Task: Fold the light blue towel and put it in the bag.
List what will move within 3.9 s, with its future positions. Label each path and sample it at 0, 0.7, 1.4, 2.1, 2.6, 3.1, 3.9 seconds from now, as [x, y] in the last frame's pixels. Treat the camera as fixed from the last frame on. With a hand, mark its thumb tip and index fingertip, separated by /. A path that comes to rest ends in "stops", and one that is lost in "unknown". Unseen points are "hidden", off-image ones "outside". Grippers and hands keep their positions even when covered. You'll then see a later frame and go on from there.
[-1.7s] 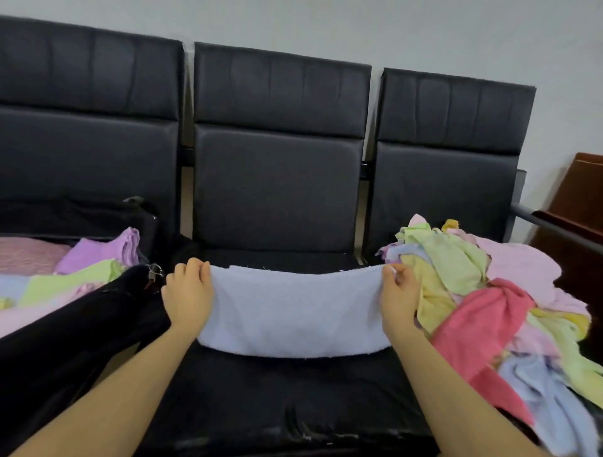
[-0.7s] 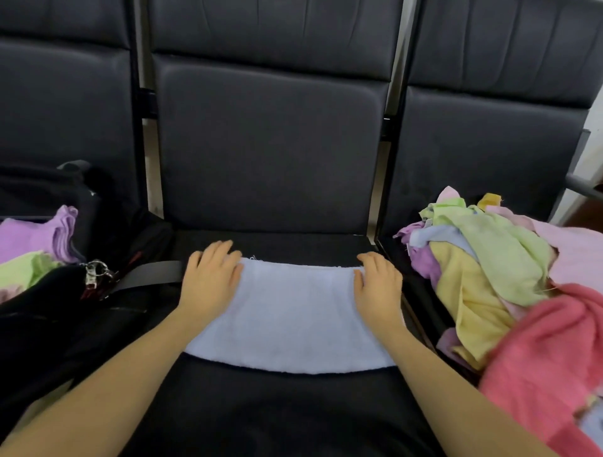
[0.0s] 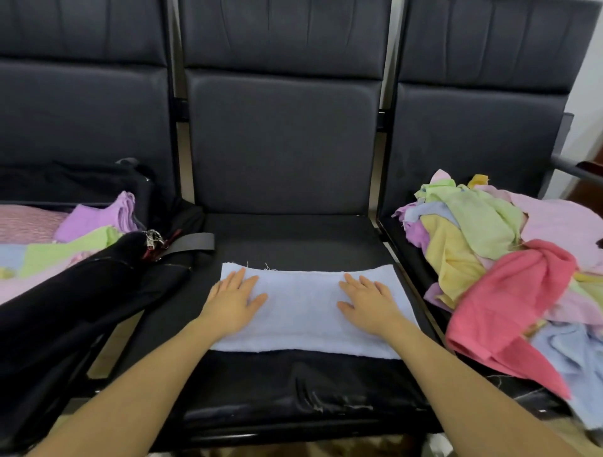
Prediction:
light blue towel: [303, 311] [287, 305] [317, 309] [307, 306] [302, 294] stops
left hand: [262, 294]/[254, 273] [236, 262]/[229, 241] [325, 247]/[320, 253] [290, 288]/[288, 269] [282, 279]/[282, 265] [290, 316]/[297, 302] [304, 322]/[302, 328]
right hand: [340, 298]/[339, 277] [298, 307]/[300, 282] [343, 290]/[339, 276] [319, 291]/[322, 274] [316, 280]/[317, 267] [316, 294]/[323, 306] [332, 332]/[337, 323]

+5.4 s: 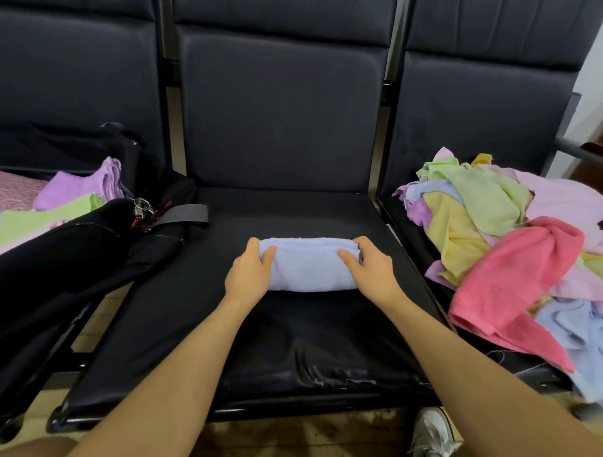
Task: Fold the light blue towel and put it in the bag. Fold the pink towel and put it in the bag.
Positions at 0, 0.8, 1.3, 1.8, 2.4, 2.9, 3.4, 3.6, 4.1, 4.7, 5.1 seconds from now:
light blue towel: [309, 265] [308, 273] [269, 248] [113, 187] [33, 174] [38, 188] [37, 188] [34, 187] [1, 181] stops
bright pink towel: [512, 281] [512, 281] [512, 281] [512, 281] [512, 281] [512, 281] [512, 281] [512, 281] [512, 281] [512, 281] [495, 295]
left hand: [269, 246]/[260, 259] [275, 247]/[264, 244] [216, 226]/[205, 225] outside outside outside outside outside [52, 141]/[56, 134] [391, 191]/[393, 178] [516, 238]/[501, 240]
right hand: [341, 248]/[347, 248] [333, 255]/[341, 251] [291, 231]/[302, 227] [82, 149]/[101, 147] [1, 137]/[19, 133] [27, 182]/[36, 169] [5, 189]/[16, 172] [12, 175]/[16, 160] [120, 150]/[118, 137] [447, 205]/[440, 219] [528, 245]/[539, 245]

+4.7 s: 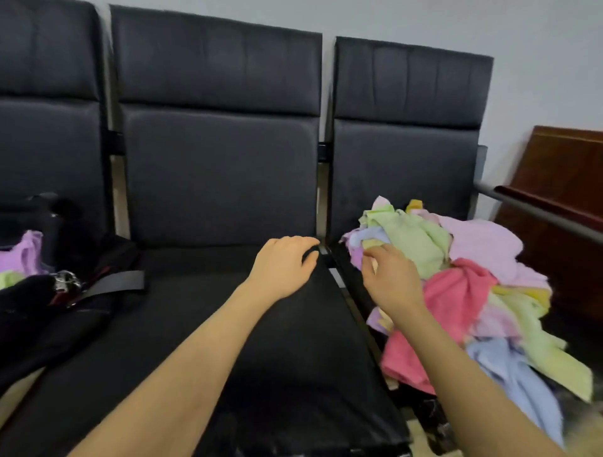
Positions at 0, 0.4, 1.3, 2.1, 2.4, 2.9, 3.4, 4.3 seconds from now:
bright pink towel: [448, 306] [429, 338] [385, 298] [397, 304] [351, 295] [261, 325] [301, 328] [264, 320]
left hand: [315, 248]/[319, 235] [435, 282]/[427, 283] [371, 250]/[355, 272] [409, 267]/[405, 286] [344, 252]/[336, 267] [199, 275]/[200, 293] [258, 335]/[263, 312] [206, 309]/[194, 295]
right hand: [368, 257]/[366, 270] [450, 286]/[461, 284] [407, 264]/[405, 262] [441, 262]/[435, 269] [375, 248]/[370, 257] [228, 269]/[226, 277] [287, 321]/[288, 318] [250, 360]/[257, 345]

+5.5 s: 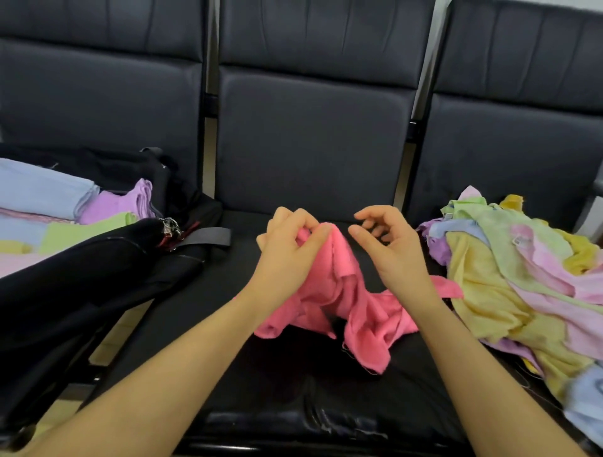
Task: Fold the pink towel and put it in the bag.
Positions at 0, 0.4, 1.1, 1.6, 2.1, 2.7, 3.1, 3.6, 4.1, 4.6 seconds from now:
bright pink towel: [334, 292] [310, 296] [307, 288] [304, 282] [302, 292] [310, 269] [316, 244] [313, 259] [318, 234] [321, 233]
left hand: [328, 227]/[321, 243] [294, 209]/[287, 228] [306, 206]/[293, 228] [273, 212]/[272, 194] [244, 230]/[246, 220] [240, 153]/[253, 136] [239, 70]/[237, 46] [224, 126]/[231, 98] [206, 104]/[213, 64] [190, 71]/[189, 60]
right hand: [350, 229]/[355, 219] [298, 260]/[308, 258] [314, 235]/[327, 227] [343, 222]/[338, 220] [372, 230]/[368, 233] [429, 153]/[428, 154] [493, 50]/[481, 64] [475, 118]/[476, 99] [512, 77]/[515, 44] [530, 73]/[536, 44]

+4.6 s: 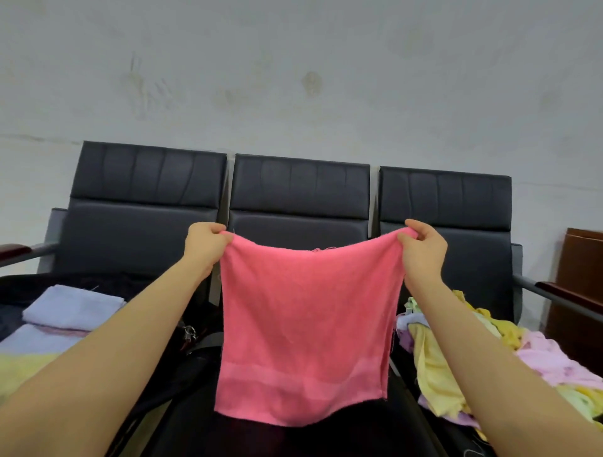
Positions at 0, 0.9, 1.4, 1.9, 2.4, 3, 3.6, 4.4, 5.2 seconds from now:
bright pink towel: [306, 330] [310, 291] [315, 323] [307, 317] [314, 332] [320, 279] [315, 362] [312, 375] [309, 410]
left hand: [227, 237]/[225, 228] [218, 209]/[221, 180] [229, 208]/[236, 209] [225, 213]/[217, 230] [229, 220]/[225, 238] [246, 215]/[249, 227] [236, 313]/[233, 326] [253, 323]/[243, 324] [279, 390]/[275, 369]
right hand: [404, 236]/[405, 221] [418, 213]/[425, 195] [422, 230]/[426, 214] [416, 237]/[412, 237] [419, 240]/[416, 241] [402, 229]/[399, 232] [404, 322]/[398, 325] [369, 327]/[370, 328] [341, 394]/[343, 373]

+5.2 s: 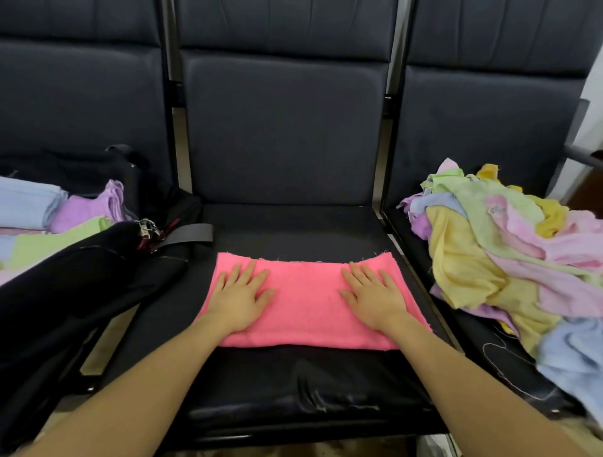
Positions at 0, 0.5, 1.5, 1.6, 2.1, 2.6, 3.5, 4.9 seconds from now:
bright pink towel: [306, 303] [300, 302] [321, 306] [329, 306] [328, 305] [304, 290] [303, 289] [310, 288]
left hand: [271, 287]/[265, 264] [235, 286]/[236, 263] [311, 268]/[312, 244] [323, 260]/[320, 235] [311, 280]/[313, 261] [282, 274]/[282, 254] [297, 317]/[301, 299] [279, 304]/[268, 308]
right hand: [343, 287]/[345, 265] [313, 295]/[313, 276] [344, 293]/[338, 280] [350, 278]/[343, 271] [349, 266]/[347, 251] [322, 274]/[320, 259] [321, 310]/[319, 300] [331, 327]/[342, 309]

